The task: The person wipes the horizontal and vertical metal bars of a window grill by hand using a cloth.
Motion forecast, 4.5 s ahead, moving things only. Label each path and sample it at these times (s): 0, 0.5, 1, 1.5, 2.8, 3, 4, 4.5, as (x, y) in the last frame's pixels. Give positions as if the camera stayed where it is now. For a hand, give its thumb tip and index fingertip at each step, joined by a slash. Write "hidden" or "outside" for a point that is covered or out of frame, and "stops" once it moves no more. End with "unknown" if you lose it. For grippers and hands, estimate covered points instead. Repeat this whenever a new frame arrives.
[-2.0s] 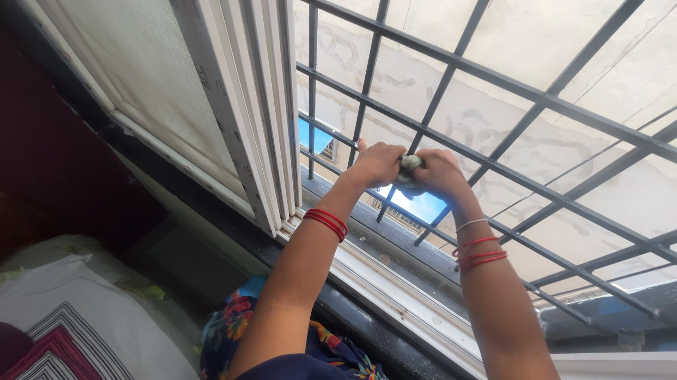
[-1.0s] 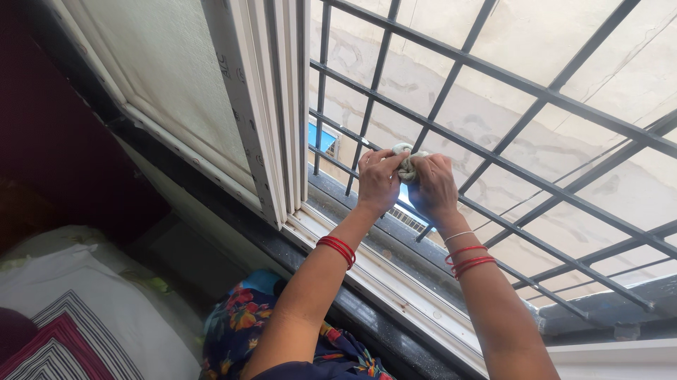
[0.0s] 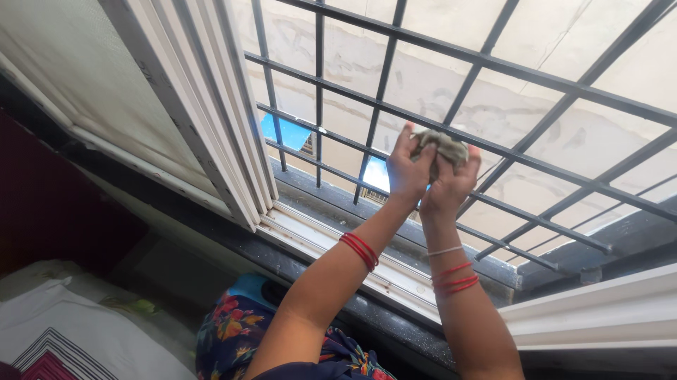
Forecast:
pale green cloth: (439, 149) (451, 153) (437, 177) (434, 178) (507, 197) (521, 174) (486, 209) (489, 204)
left hand: (433, 144)/(412, 123) (440, 142)/(445, 141) (423, 169)/(425, 167) (427, 173)/(427, 166) (496, 197)/(490, 173) (506, 172)/(515, 155) (478, 198)/(470, 203) (482, 198)/(482, 192)
right hand: (446, 154)/(476, 140) (450, 147)/(459, 135) (437, 177)/(439, 183) (430, 187)/(433, 181) (518, 209)/(533, 203) (518, 175)/(522, 163) (486, 209)/(492, 218) (486, 204)/(488, 196)

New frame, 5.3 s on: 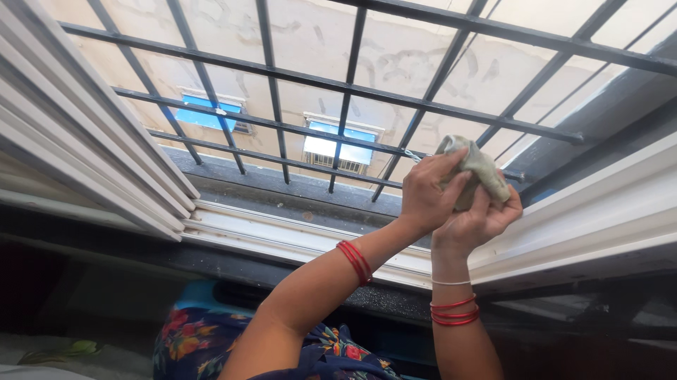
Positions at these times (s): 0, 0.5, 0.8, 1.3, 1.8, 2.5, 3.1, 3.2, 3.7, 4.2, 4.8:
pale green cloth: (473, 169) (495, 140) (473, 158) (465, 158) (445, 156) (204, 154) (173, 134) (168, 131) (146, 117) (183, 119) (228, 135)
left hand: (467, 175)/(465, 151) (476, 139)/(486, 117) (457, 160)/(466, 150) (449, 158)/(444, 161) (434, 156)/(446, 139) (200, 166)/(198, 170) (140, 138)/(141, 119) (156, 128)/(138, 112) (177, 132)/(170, 118) (218, 143)/(221, 133) (239, 151)/(243, 134)
right hand: (485, 183)/(503, 179) (501, 134)/(493, 134) (485, 155)/(481, 155) (459, 163)/(480, 146) (441, 162)/(452, 149) (195, 149)/(191, 143) (136, 133)/(135, 129) (142, 131)/(145, 128) (159, 128)/(159, 117) (190, 139)/(185, 132) (237, 146)/(231, 133)

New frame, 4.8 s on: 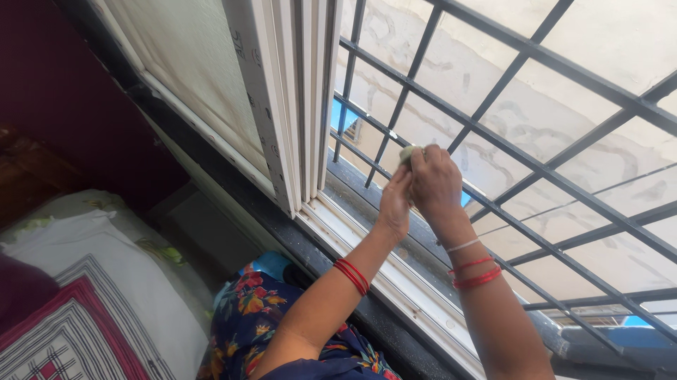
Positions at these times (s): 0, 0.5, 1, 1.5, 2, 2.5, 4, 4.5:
pale green cloth: (408, 155) (385, 136) (419, 160) (452, 182) (444, 181) (456, 196) (501, 237) (505, 223)
left hand: (408, 171)/(415, 159) (381, 148)/(393, 136) (413, 167)/(424, 159) (449, 192)/(459, 183) (439, 189)/(445, 179) (468, 213)/(469, 198) (492, 247)/(494, 246) (504, 231)/(517, 233)
right hand: (413, 168)/(416, 155) (387, 146)/(393, 140) (420, 174)/(421, 160) (453, 196)/(457, 180) (448, 178)/(447, 168) (465, 219)/(465, 195) (503, 245)/(516, 240) (513, 234)/(521, 224)

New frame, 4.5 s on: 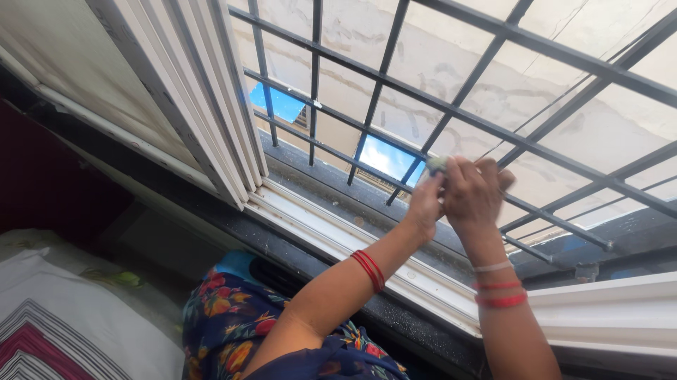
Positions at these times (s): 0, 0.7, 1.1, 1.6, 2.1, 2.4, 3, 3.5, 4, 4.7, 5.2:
pale green cloth: (438, 166) (421, 155) (449, 167) (485, 195) (487, 194) (490, 198) (514, 218) (500, 210) (560, 243) hidden hidden
left hand: (440, 174)/(452, 174) (412, 162)/(425, 162) (450, 176)/(459, 173) (483, 209)/(494, 203) (480, 204)/(494, 198) (488, 211)/(499, 205) (512, 229)/(524, 229) (489, 216)/(501, 206) (550, 255)/(558, 230) (593, 254)/(587, 255) (571, 245)/(566, 231)
right hand: (445, 174)/(450, 163) (423, 163)/(434, 157) (456, 181)/(464, 165) (491, 205)/(498, 191) (497, 199)/(502, 188) (500, 209)/(502, 193) (518, 226)/(528, 219) (516, 212)/(520, 202) (565, 263)/(578, 254) (555, 252)/(552, 239) (513, 238)/(526, 231)

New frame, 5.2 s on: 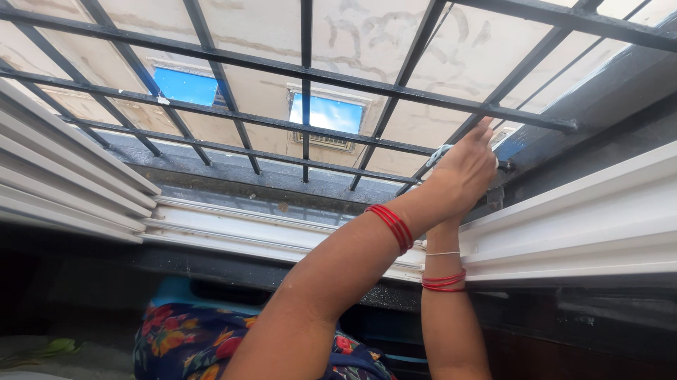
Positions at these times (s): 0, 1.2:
right hand: (432, 173)/(442, 161) (465, 171)/(469, 153)

